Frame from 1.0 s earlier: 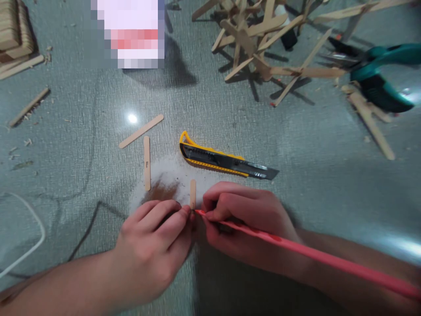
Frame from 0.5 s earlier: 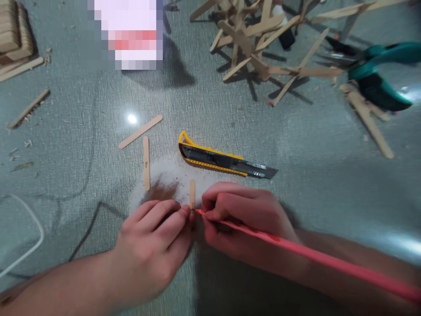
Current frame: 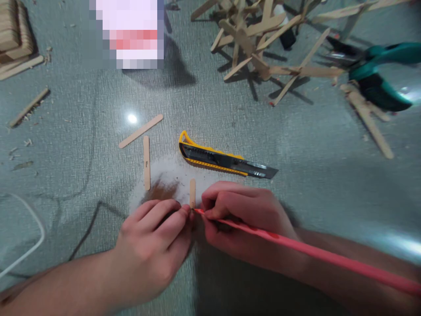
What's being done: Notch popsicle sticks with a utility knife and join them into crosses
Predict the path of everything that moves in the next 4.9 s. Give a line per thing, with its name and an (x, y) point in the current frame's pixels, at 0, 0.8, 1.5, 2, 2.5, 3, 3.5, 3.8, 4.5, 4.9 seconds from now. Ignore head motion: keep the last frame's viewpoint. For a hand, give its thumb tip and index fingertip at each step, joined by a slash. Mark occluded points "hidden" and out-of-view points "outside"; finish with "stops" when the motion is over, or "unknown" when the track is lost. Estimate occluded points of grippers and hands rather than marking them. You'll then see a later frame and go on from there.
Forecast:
pink pencil: (306, 250) (312, 252) (247, 262) (250, 257) (252, 258) (334, 236) (321, 248) (320, 247) (318, 244) (318, 244)
left hand: (190, 234)/(196, 221) (189, 232)/(195, 221) (185, 236)/(189, 222) (182, 225)/(195, 210) (188, 237)/(193, 215) (187, 238)/(193, 216) (189, 236)/(192, 217) (188, 234)/(190, 219) (192, 236)/(190, 219) (194, 236)/(191, 220)
right hand: (209, 216)/(219, 229) (210, 216)/(222, 230) (212, 210)/(188, 198) (211, 211)/(191, 202) (212, 212)/(193, 204) (223, 208)/(230, 214) (214, 214)/(231, 227) stops

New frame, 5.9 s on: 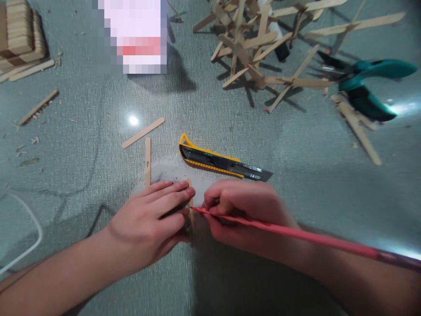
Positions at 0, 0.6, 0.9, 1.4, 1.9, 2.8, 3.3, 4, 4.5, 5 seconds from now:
pink pencil: (304, 235) (303, 234) (307, 244) (244, 273) (231, 258) (225, 250) (234, 251) (230, 248) stops
left hand: (190, 231)/(190, 218) (189, 232)/(189, 219) (190, 234)/(188, 219) (186, 232)/(190, 217) (185, 225)/(186, 212) (180, 224)/(184, 215) (180, 223)/(186, 213) (177, 222)/(186, 207) (182, 225)/(188, 209) (181, 227)/(193, 211)
right hand: (210, 213)/(230, 226) (209, 213)/(228, 226) (220, 215)/(228, 226) (212, 238)/(198, 232) (207, 230)/(197, 223) (209, 221)/(191, 211) (218, 210)/(196, 201) (221, 206)/(193, 197) (219, 206)/(193, 197) (215, 207)/(193, 197)

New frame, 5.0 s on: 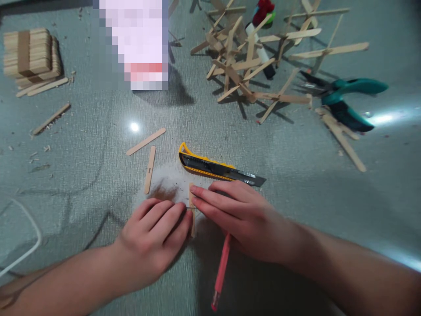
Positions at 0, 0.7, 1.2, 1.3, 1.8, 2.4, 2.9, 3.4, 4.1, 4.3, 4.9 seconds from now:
pink pencil: (226, 248) (283, 253) (228, 249) (229, 251) (231, 252) (233, 254) (282, 256) (239, 253) (240, 251) (253, 251) (276, 250)
clear plastic set square: (186, 215) (187, 214) (186, 214) (187, 214) (182, 198) stops
left hand: (182, 230)/(193, 214) (181, 231)/(193, 215) (183, 230)/(191, 214) (183, 229)/(193, 214) (178, 227)/(191, 216) (178, 225)/(192, 215) (179, 224)/(192, 216) (179, 226)/(190, 216) (177, 224)/(190, 215) stops
right hand: (214, 211)/(193, 201) (232, 216)/(211, 215) (213, 215)/(199, 214) (213, 217)/(200, 216) (211, 219)/(203, 219) (210, 220)/(201, 219) (237, 221)/(216, 222) (206, 216)/(196, 215) (207, 214)/(196, 210) (213, 217)/(203, 217) (206, 214)/(223, 227)

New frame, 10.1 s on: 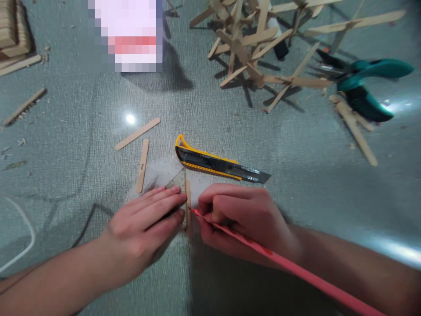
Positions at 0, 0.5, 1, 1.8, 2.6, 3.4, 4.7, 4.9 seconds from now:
pink pencil: (284, 262) (294, 263) (236, 284) (248, 273) (231, 243) (230, 246) (233, 252) (234, 253)
wooden popsicle stick: (188, 207) (188, 207) (178, 207) (189, 191) (186, 199) (186, 200) (194, 209) (190, 209)
clear plastic set square: (178, 195) (178, 195) (167, 194) (173, 212) (175, 247) (179, 250) (185, 217) (184, 216)
left hand: (173, 227)/(187, 217) (174, 223)/(186, 216) (172, 219)/(179, 212) (184, 235)/(172, 199) outside/(179, 284) outside/(201, 294) (181, 231)/(191, 216) (180, 233)/(184, 221)
right hand: (205, 214)/(223, 233) (208, 211)/(228, 230) (196, 242)/(181, 230) (217, 220)/(201, 211) (213, 210)/(205, 206) (214, 209)/(203, 206) (213, 217)/(203, 214) (212, 217)/(202, 213)

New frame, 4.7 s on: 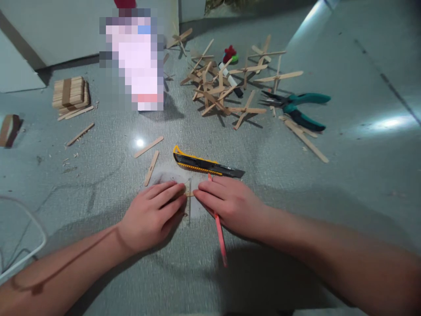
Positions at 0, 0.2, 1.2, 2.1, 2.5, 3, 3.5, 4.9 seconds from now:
pink pencil: (218, 223) (218, 223) (258, 205) (257, 216) (257, 213) stops
left hand: (181, 211)/(188, 200) (180, 214)/(183, 204) (179, 216)/(187, 202) (180, 218)/(188, 202) stops
right hand: (201, 197)/(197, 201) (201, 197)/(196, 200) (201, 194)/(195, 203) (200, 200)/(202, 204) stops

